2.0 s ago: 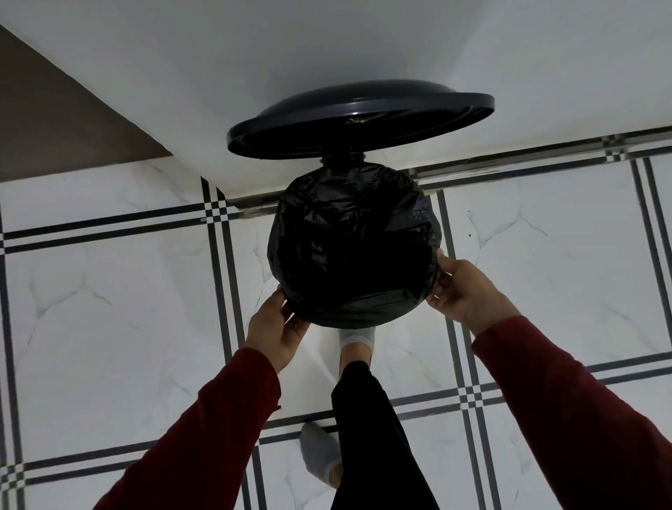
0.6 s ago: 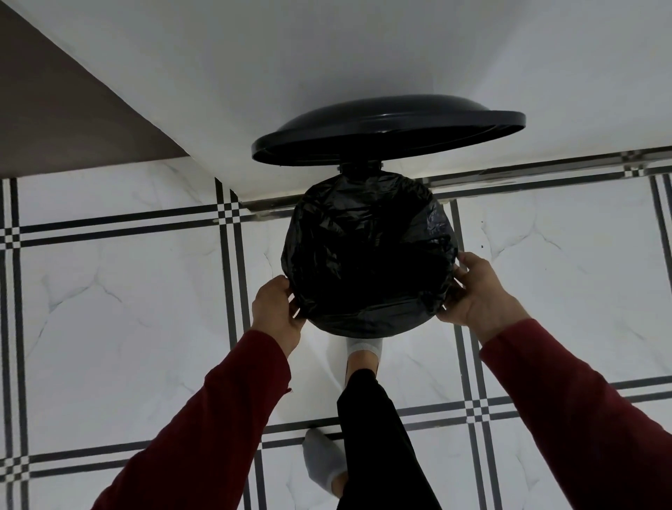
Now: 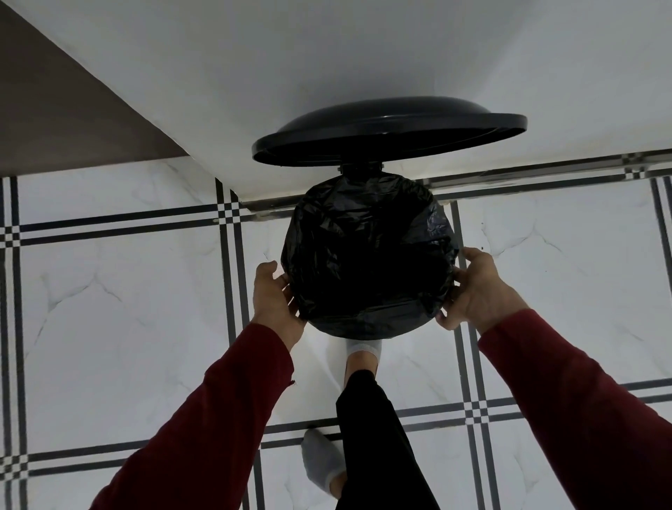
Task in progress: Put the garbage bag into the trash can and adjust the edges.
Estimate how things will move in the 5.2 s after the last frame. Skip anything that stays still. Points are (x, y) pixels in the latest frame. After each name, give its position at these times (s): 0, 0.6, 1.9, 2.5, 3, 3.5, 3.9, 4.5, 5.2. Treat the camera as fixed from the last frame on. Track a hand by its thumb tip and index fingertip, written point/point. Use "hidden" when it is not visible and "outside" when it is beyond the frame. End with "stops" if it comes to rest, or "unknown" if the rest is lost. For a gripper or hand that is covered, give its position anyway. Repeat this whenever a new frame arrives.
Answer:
left hand: (284, 265)/(305, 274) (299, 205)/(304, 216) (286, 200)/(306, 216) (285, 271)/(302, 274) (283, 271)/(303, 274) (290, 292)/(316, 301) (307, 288)/(320, 285) (285, 277)/(301, 281) (294, 297)/(297, 284)
right hand: (458, 252)/(433, 265) (426, 195)/(432, 205) (421, 176)/(417, 198) (453, 255)/(442, 262) (458, 249)/(441, 267) (462, 267)/(438, 279) (457, 267)/(431, 274) (454, 282)/(441, 266) (454, 276)/(452, 267)

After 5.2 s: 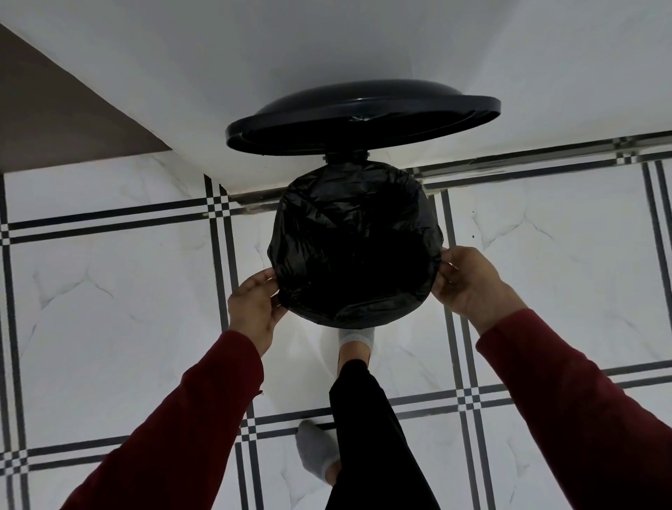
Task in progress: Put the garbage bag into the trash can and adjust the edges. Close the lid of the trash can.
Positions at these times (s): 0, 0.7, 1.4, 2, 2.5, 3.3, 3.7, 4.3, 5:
black garbage bag: (355, 244) (354, 245) (354, 245) (355, 244) (355, 244) (356, 240) (361, 243) (354, 235) (364, 298)
round dark trash can lid: (363, 117) (363, 117) (363, 117) (363, 117) (363, 117) (363, 117) (363, 117) (363, 117) (370, 174)
left hand: (281, 288)/(284, 275) (272, 262)/(292, 266) (274, 280)/(288, 271) (292, 280)/(304, 274) (287, 286)/(296, 275) (282, 272)/(293, 267) (281, 268)/(294, 269) (252, 232)/(247, 240) (364, 221)/(349, 154)
right hand: (439, 264)/(437, 256) (443, 236)/(412, 254) (437, 280)/(431, 279) (431, 277)/(406, 279) (423, 276)/(424, 278) (344, 264)/(346, 263) (341, 262)/(349, 257) (351, 235)/(348, 227) (392, 212)/(401, 136)

